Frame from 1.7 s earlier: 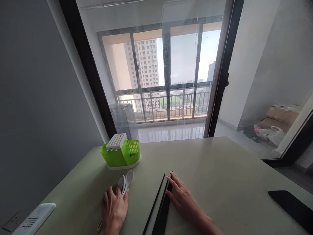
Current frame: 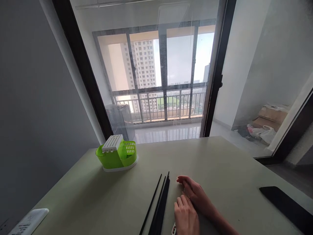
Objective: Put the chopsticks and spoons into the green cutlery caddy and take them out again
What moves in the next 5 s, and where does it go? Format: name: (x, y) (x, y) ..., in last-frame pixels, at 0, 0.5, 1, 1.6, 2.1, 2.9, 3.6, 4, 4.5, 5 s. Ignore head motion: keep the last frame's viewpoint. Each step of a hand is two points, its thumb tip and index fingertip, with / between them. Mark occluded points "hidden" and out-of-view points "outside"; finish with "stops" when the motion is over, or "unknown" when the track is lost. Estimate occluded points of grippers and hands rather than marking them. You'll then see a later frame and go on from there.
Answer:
bunch of white spoons: (180, 214) (182, 209) (185, 204) stops
green cutlery caddy: (117, 155) (117, 155) (117, 154) (141, 154) (168, 153) stops
left hand: (187, 207)/(187, 196) (188, 206)/(184, 190) (123, 146)/(120, 139) (143, 144)/(142, 139) (177, 144)/(173, 139) (144, 158)/(146, 158) (138, 181)/(134, 190) stops
right hand: (183, 181)/(177, 180) (182, 184)/(177, 184) (181, 185)/(178, 183) (192, 177)/(189, 177) stops

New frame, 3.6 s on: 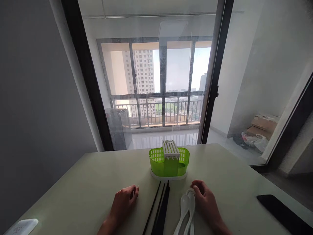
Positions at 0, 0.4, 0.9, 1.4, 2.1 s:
left hand: (138, 188)/(133, 198) (138, 188)/(133, 199) (138, 189)/(133, 199) (138, 189)/(133, 199) (151, 199)/(145, 205)

